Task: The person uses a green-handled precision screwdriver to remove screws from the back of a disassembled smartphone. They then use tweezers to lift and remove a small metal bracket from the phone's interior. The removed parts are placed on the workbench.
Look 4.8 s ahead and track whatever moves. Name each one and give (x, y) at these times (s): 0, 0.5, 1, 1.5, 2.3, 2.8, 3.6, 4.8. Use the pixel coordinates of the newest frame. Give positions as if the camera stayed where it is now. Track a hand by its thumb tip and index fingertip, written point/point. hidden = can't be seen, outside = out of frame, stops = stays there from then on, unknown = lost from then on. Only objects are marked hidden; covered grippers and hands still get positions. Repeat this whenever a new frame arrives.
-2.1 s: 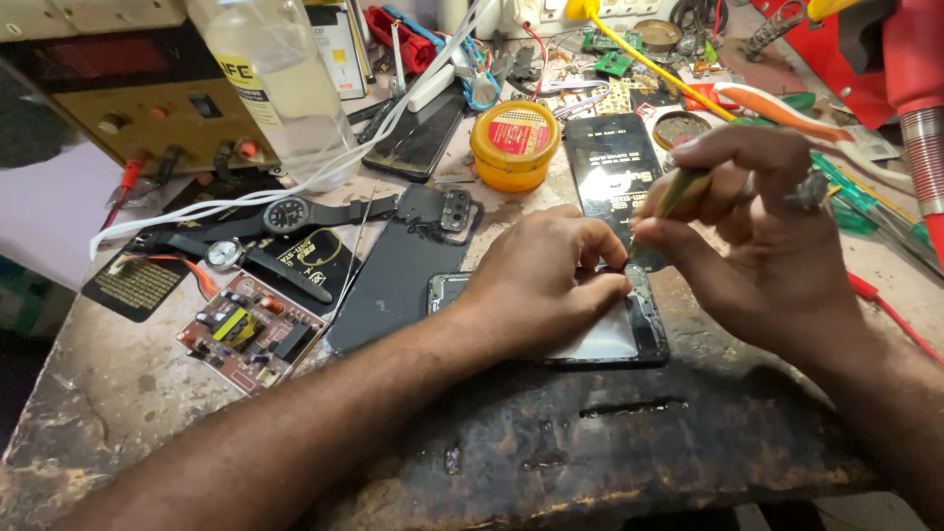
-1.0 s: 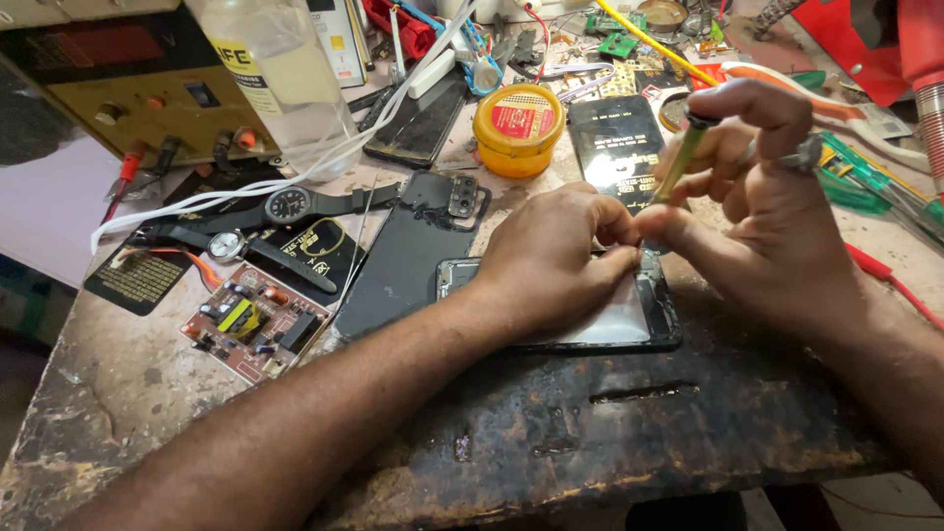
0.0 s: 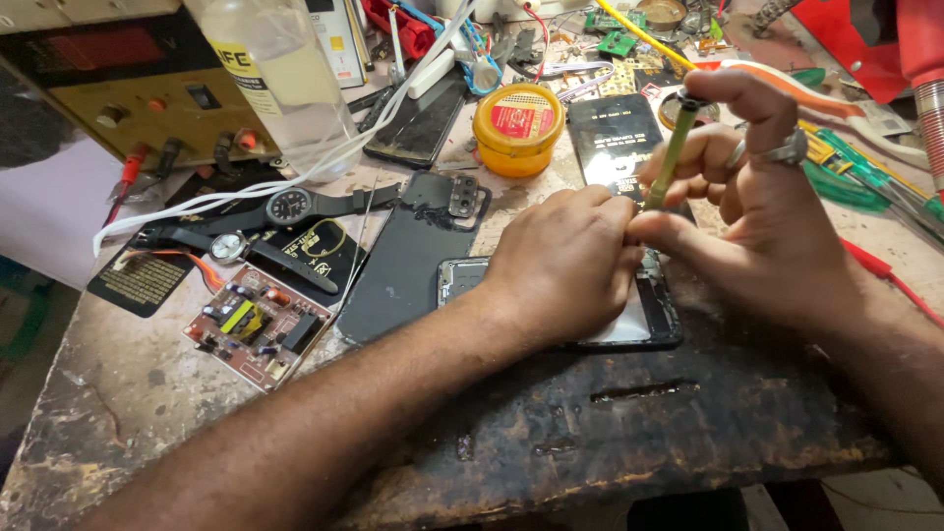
green precision screwdriver: (665, 170) (720, 116) (743, 101) (718, 119) (694, 152) (674, 180) (684, 195) (694, 183)
opened smartphone without back cover: (561, 301) (557, 301) (558, 297) (558, 297) (556, 290) (552, 289) stops
left hand: (636, 253)/(624, 232) (627, 246)/(618, 233) (639, 233)/(623, 244) (559, 190)/(532, 187) (626, 292)/(597, 252) (606, 336)/(573, 280) (604, 328)/(579, 271) (647, 269)/(643, 259)
right hand: (660, 215)/(701, 101) (699, 151)/(784, 45) (722, 123)/(770, 82) (689, 141)/(774, 37) (671, 168)/(735, 57) (658, 206)/(708, 102) (655, 232)/(719, 125) (689, 216)/(742, 110)

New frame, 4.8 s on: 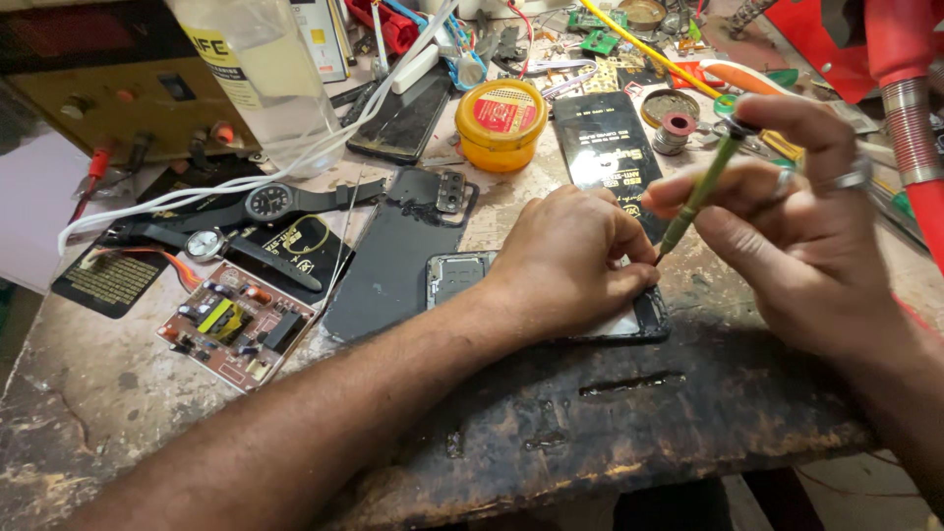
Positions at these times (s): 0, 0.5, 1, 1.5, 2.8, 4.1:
green precision screwdriver: (699, 195) (700, 197) (708, 194) (792, 140) (732, 225) (720, 219)
left hand: (648, 279)/(644, 270) (643, 275)/(642, 269) (644, 274)/(643, 275) (648, 266)/(643, 250) (655, 333)/(642, 281) (665, 300)/(655, 294)
right hand: (693, 228)/(749, 122) (685, 243)/(744, 126) (697, 234)/(751, 118) (787, 143)/(872, 61) (702, 247)/(773, 148) (712, 251)/(780, 150)

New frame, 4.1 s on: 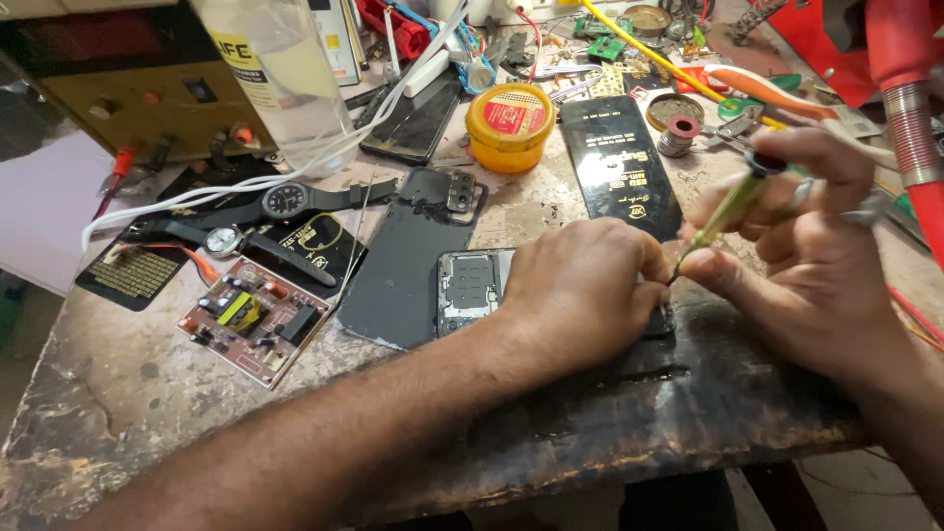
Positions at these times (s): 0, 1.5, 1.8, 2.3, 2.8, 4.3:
green precision screwdriver: (720, 218) (799, 175) (797, 179) (788, 185) (780, 191) (711, 230)
left hand: (665, 298)/(655, 292) (640, 264)/(643, 266) (657, 262)/(651, 264) (658, 261)/(643, 255) (630, 276)/(631, 247) (606, 335)/(590, 290)
right hand: (712, 250)/(780, 150) (796, 180)/(881, 85) (788, 183)/(875, 94) (776, 186)/(860, 95) (767, 193)/(845, 97) (703, 249)/(786, 165)

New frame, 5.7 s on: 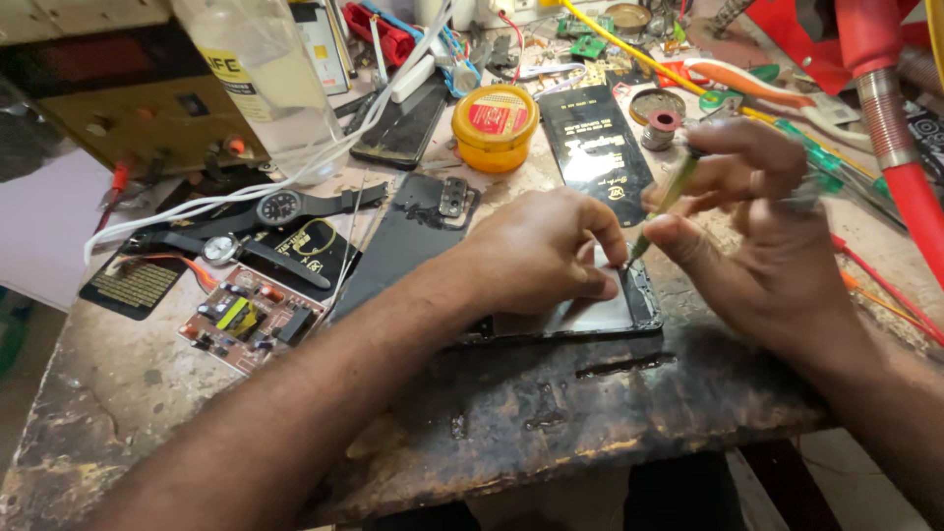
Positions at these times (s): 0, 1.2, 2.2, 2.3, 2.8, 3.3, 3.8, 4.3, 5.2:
green precision screwdriver: (665, 207) (659, 215) (663, 210) (668, 211) (677, 205) (680, 199) (745, 150) (725, 167) (765, 153)
left hand: (616, 297)/(612, 268) (628, 286)/(618, 262) (612, 283)/(620, 271) (620, 287)/(614, 267) (623, 278)/(618, 271) (616, 279)/(613, 272) (611, 282)/(606, 258) (621, 256)/(601, 263) (609, 267)/(613, 249)
right hand: (658, 229)/(717, 137) (652, 241)/(695, 147) (659, 244)/(696, 155) (648, 244)/(706, 149) (664, 229)/(713, 144) (671, 212)/(725, 124) (729, 155)/(819, 87) (712, 175)/(798, 102) (757, 162)/(853, 83)

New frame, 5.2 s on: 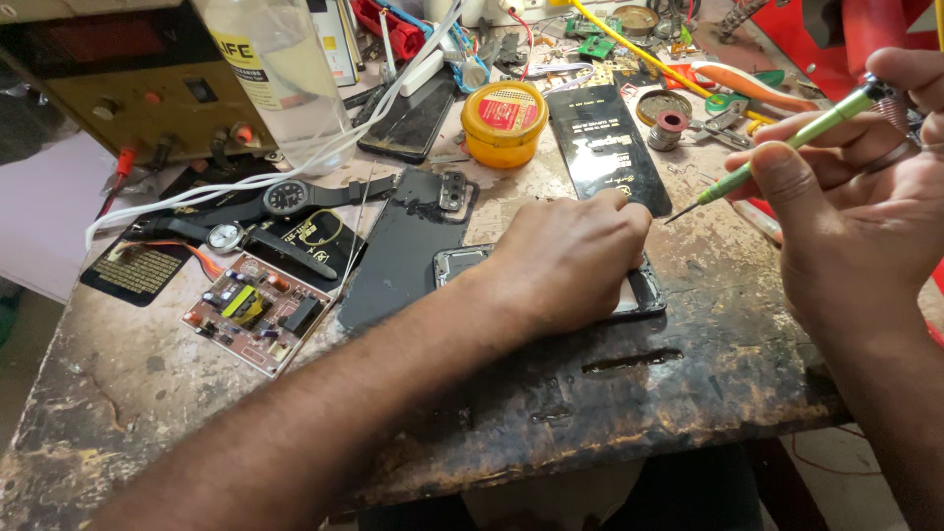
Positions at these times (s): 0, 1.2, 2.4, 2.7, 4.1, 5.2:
green precision screwdriver: (779, 152) (765, 163) (722, 236) (706, 233) (708, 237) (809, 179)
left hand: (618, 263)/(622, 245) (552, 126)/(549, 133) (633, 334)/(634, 282) (631, 336)/(634, 280) (628, 339)/(646, 290) (694, 261)/(678, 268)
right hand: (772, 161)/(871, 84) (763, 160)/(861, 86) (688, 255)/(797, 166) (689, 270)/(769, 175) (693, 271)/(772, 168) (796, 169)/(803, 175)

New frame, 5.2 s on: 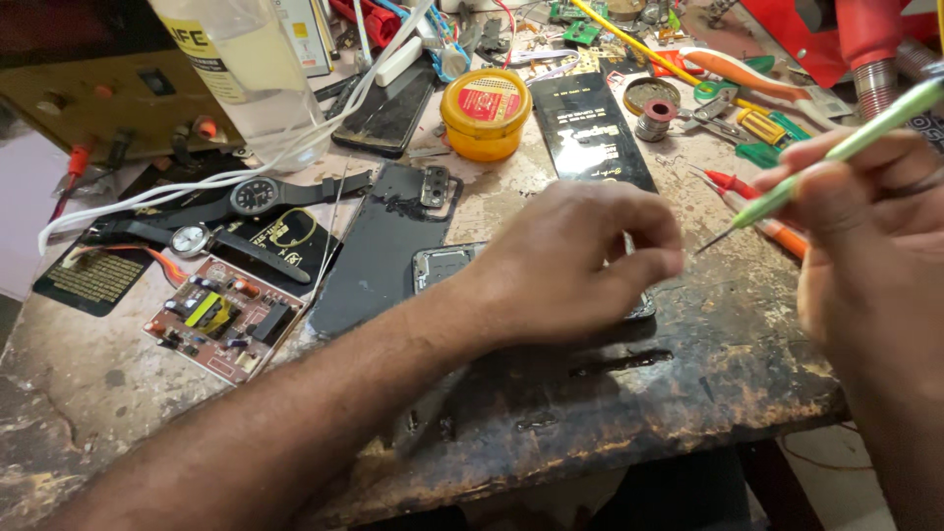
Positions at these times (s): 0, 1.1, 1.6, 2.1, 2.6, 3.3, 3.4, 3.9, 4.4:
green precision screwdriver: (808, 174) (702, 235) (703, 242) (719, 254) (732, 229) (696, 256) (692, 253) (676, 254) (677, 245)
left hand: (688, 263)/(671, 269) (622, 308)/(622, 289) (607, 314)/(626, 285) (610, 318)/(621, 281) (610, 323)/(621, 278) (606, 319)/(590, 263) (604, 320)/(592, 267) (603, 322)/(597, 296) (607, 323)/(624, 298)
right hand: (795, 163)/(802, 169) (700, 253)/(770, 161) (698, 255)/(774, 161) (700, 272)/(788, 181) (721, 253)/(798, 159) (667, 280)/(769, 186) (657, 283)/(762, 191) (676, 283)/(743, 193) (684, 266)/(744, 177)

